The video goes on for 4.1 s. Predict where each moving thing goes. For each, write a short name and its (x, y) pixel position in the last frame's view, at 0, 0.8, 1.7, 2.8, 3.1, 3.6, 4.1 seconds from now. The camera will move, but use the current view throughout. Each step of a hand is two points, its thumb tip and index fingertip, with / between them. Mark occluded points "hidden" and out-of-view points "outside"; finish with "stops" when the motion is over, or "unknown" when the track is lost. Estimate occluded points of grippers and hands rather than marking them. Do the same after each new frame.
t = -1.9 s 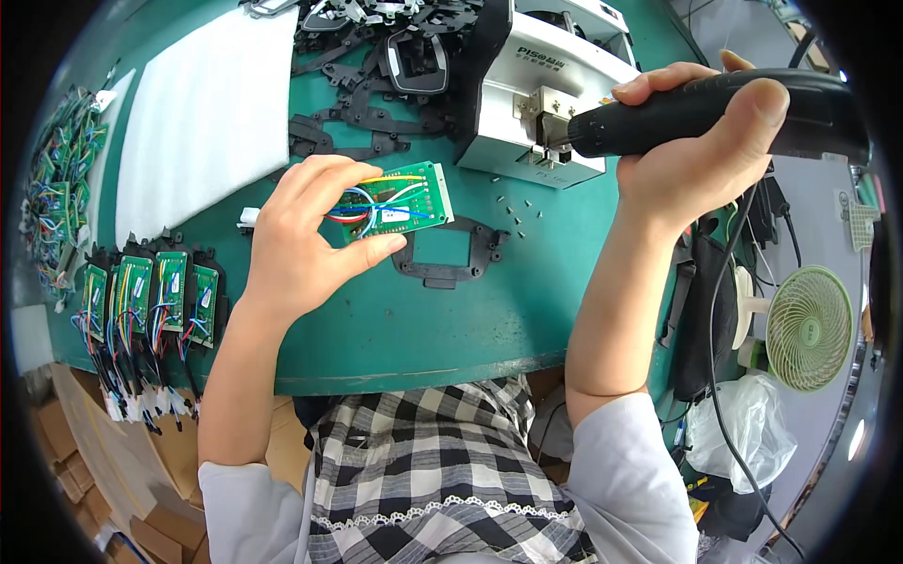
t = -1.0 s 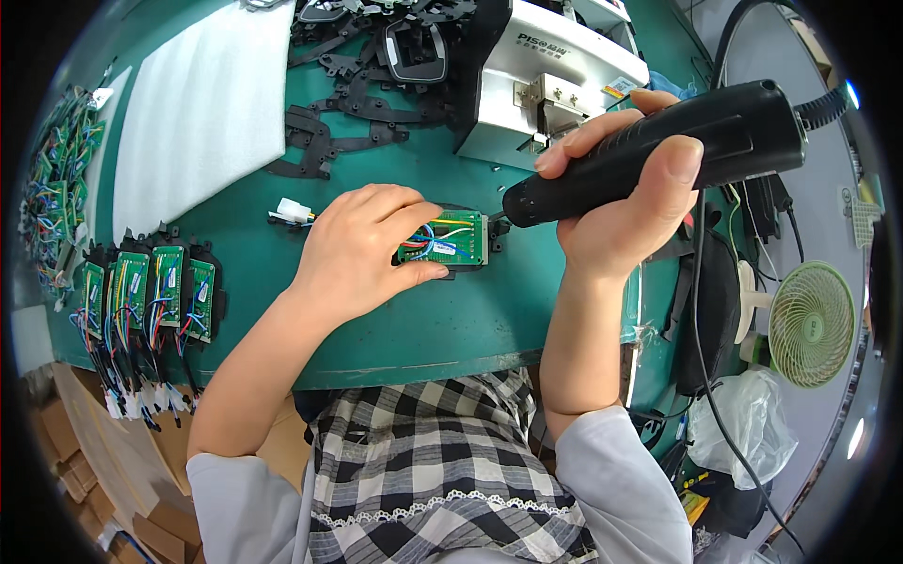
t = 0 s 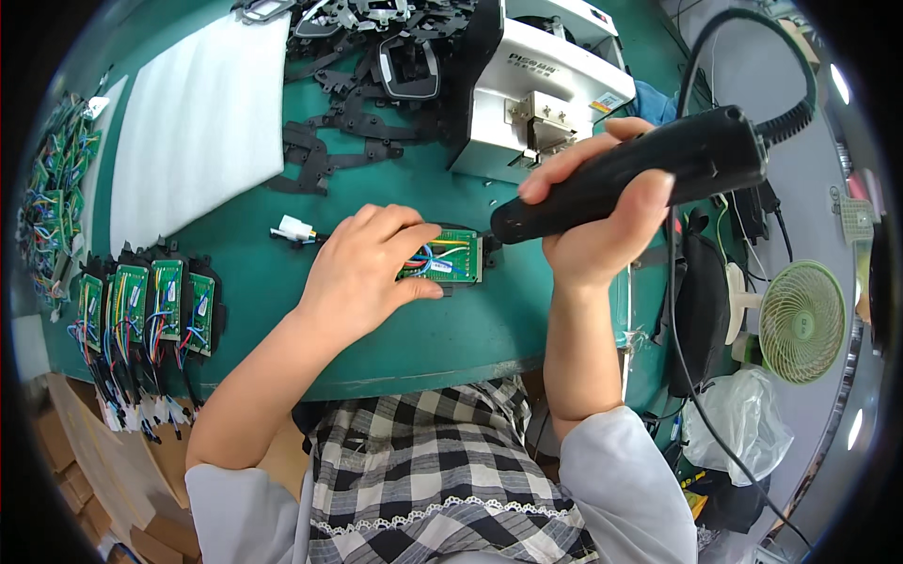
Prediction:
green circuit board with wires: (435, 255) (440, 237) (446, 249) (445, 254) (445, 252) (451, 256) (446, 250)
black electric screwdriver: (628, 175) (646, 187) (721, 176) (517, 100) (526, 112) (715, 123) (587, 201)
left hand: (430, 295)/(430, 231) (415, 272)/(409, 216) (419, 281)/(413, 234) (424, 278)/(421, 245) (424, 278)/(424, 245) (414, 264)/(417, 242) (415, 255)/(422, 235)
right hand: (677, 182)/(613, 115) (697, 191)/(625, 120) (818, 199)/(738, 101) (451, 140)/(449, 75) (482, 151)/(464, 78) (790, 121)/(713, 59) (673, 234)/(565, 113)

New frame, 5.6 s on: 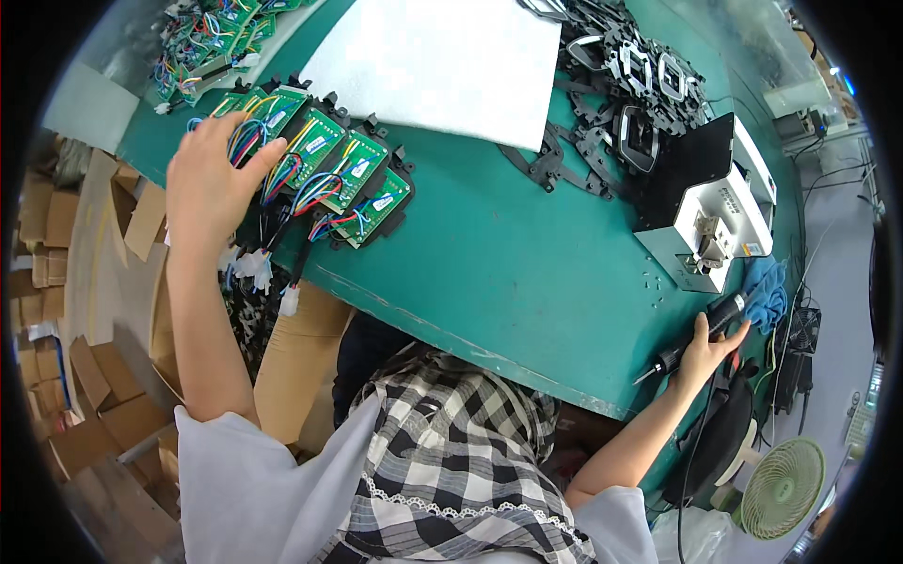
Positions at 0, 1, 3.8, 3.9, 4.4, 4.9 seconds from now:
black electric screwdriver: (696, 336) (701, 315) (693, 324) stops
left hand: (266, 147)/(237, 114) (496, 286)/(494, 265) unknown
right hand: (704, 316)/(745, 321) (691, 330)/(708, 323) unknown

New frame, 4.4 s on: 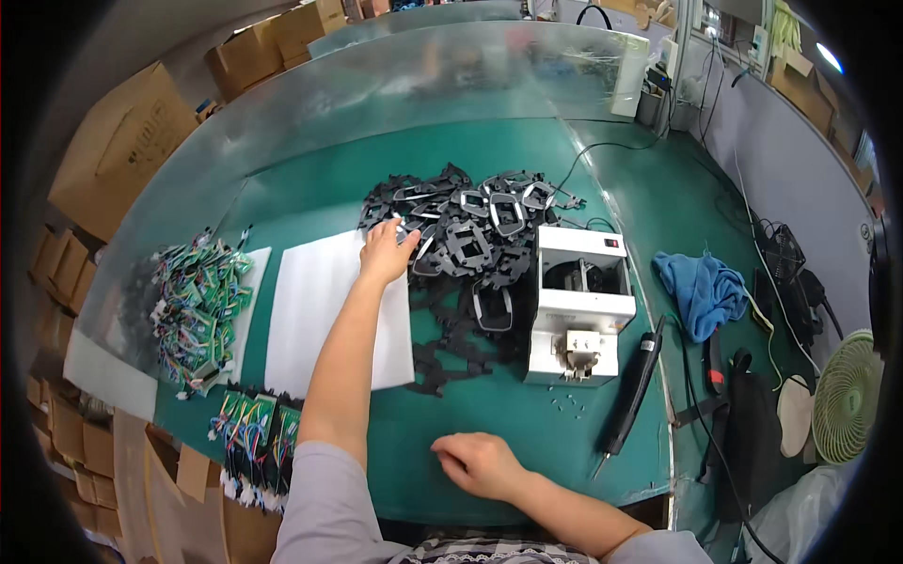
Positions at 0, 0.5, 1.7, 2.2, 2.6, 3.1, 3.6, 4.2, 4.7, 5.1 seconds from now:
bunch of assembled circuit boards in black frames: (261, 437) (261, 437) (261, 437) (261, 437) (273, 441) (277, 441) (280, 440) (288, 438) (294, 437) (265, 473)
left hand: (416, 235)/(396, 221) (436, 214)/(422, 197) (346, 517)/(339, 513) (210, 452)/(206, 441) (219, 430)/(214, 431) (234, 440)/(216, 430) (245, 441)/(228, 429) (273, 452)/(238, 428) (271, 455)/(240, 430) (262, 494)/(227, 463)
right hand: (444, 456)/(439, 448) (444, 448)/(441, 439) (457, 428)/(454, 424) (341, 525)/(344, 506) (303, 499)/(297, 499) (290, 486)/(286, 495) (270, 461)/(272, 477) (274, 460)/(269, 483) (270, 468)/(271, 489) (258, 511)/(264, 499)

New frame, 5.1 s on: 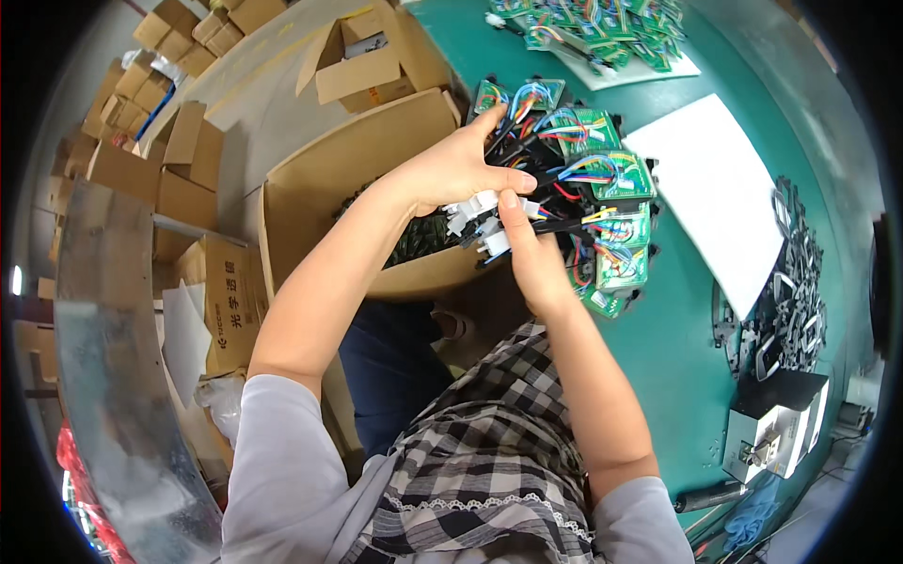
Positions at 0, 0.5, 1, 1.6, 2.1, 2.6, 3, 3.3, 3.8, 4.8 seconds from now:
bunch of assembled circuit boards in black frames: (571, 183) (350, 152) (399, 199) (414, 178) (426, 185) (407, 183) hidden hidden hidden hidden
left hand: (527, 186)/(502, 112) (324, 184)/(301, 148) (397, 220)/(374, 217) (415, 197)/(388, 183) (418, 209)/(396, 198) (382, 245)/(378, 237) (383, 267)/(379, 264) (392, 268)/(388, 271) (513, 318)/(504, 323) (534, 296)/(524, 315)
right hand: (505, 192)/(494, 183) (313, 209)/(327, 215) (387, 227)/(410, 249) (413, 208)/(429, 219) (434, 207)/(444, 203) (427, 218)/(439, 213) (434, 256)/(437, 247) (556, 343)/(562, 332) (671, 382)/(700, 373) (638, 397)/(664, 376)

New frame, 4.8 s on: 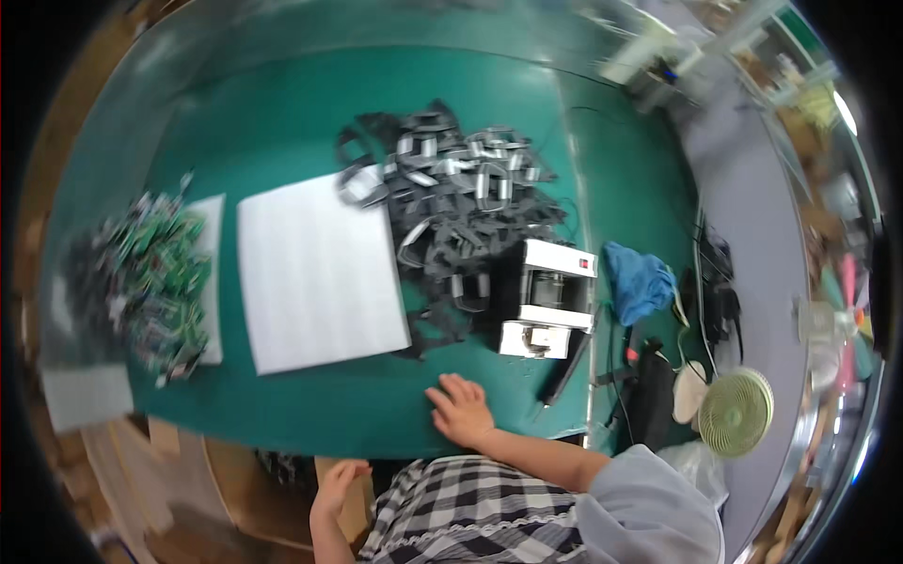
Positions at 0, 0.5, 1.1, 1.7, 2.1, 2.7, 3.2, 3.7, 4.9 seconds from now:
white foam sheet: (319, 275) (320, 276) (242, 301) (247, 247) (240, 95) (205, 152) stops
foam sheet piled with wired circuit boards: (155, 282) (155, 282) (155, 282) (155, 282) (155, 282) (170, 296) (169, 294) (237, 303) (252, 323)
black plastic frame with silver rim: (363, 183) (363, 183) (363, 211) (344, 225) (328, 237) stops
left hand: (348, 462)/(360, 463) (288, 359)/(259, 352) (231, 420)/(214, 398) (203, 390)/(202, 366) (196, 425)/(197, 422) (140, 367)/(142, 364) (142, 362)/(147, 362) (216, 392)/(215, 394) (279, 401)/(252, 406)
right hand: (439, 414)/(432, 391) (394, 343)/(393, 320) (368, 217)/(365, 187) (361, 250)/(376, 238) (271, 94)/(273, 97) (205, 285)/(215, 284) (208, 281)/(215, 283) (316, 298)/(325, 304) (388, 162)/(377, 142)

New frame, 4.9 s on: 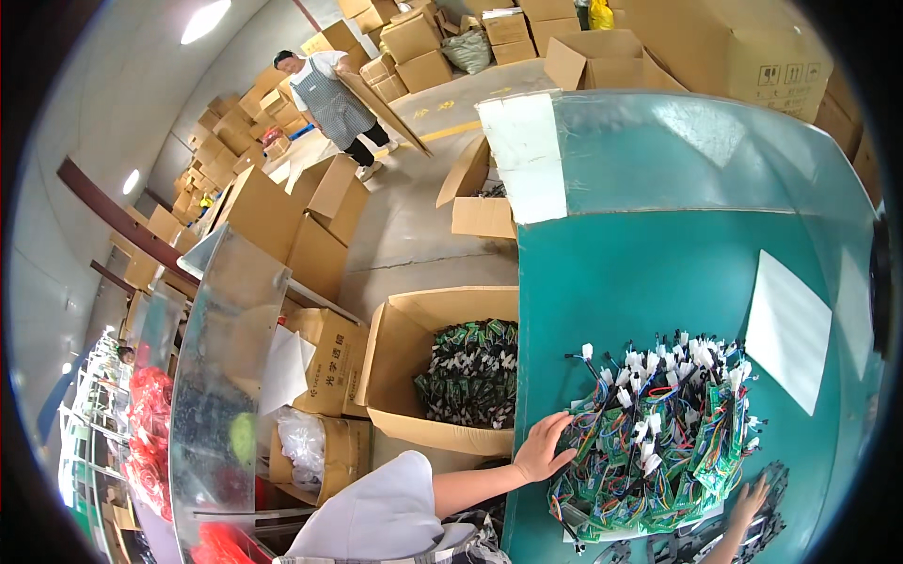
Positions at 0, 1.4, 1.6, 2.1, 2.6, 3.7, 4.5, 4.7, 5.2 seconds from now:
foam sheet piled with wired circuit boards: (656, 440) (637, 445) (647, 444) (658, 447) (654, 484) (654, 503) (653, 523) stops
black plastic frame with silver rim: (713, 502) (713, 502) (713, 502) (713, 502) (713, 502) (713, 502) (713, 502) (713, 502) (731, 509)
cluster of black plastic frames: (638, 544) (638, 544) (638, 544) (638, 544) (638, 544) (638, 544) (677, 538) (682, 536) (676, 531)
left hand: (575, 451)/(569, 417) (577, 450)/(573, 418) (571, 450)/(568, 419) (546, 440)/(558, 413) (557, 469)/(573, 445) (616, 512)/(641, 506) (666, 560)/(692, 543) (662, 558)/(689, 540) (728, 507)/(737, 495)
right hand: (747, 489)/(764, 474) outside outside/(540, 561) (513, 563)/(533, 556) (527, 563)/(543, 559) (566, 535)/(593, 535) (563, 551)/(573, 547) (566, 554)/(575, 550) (573, 559)/(582, 553)

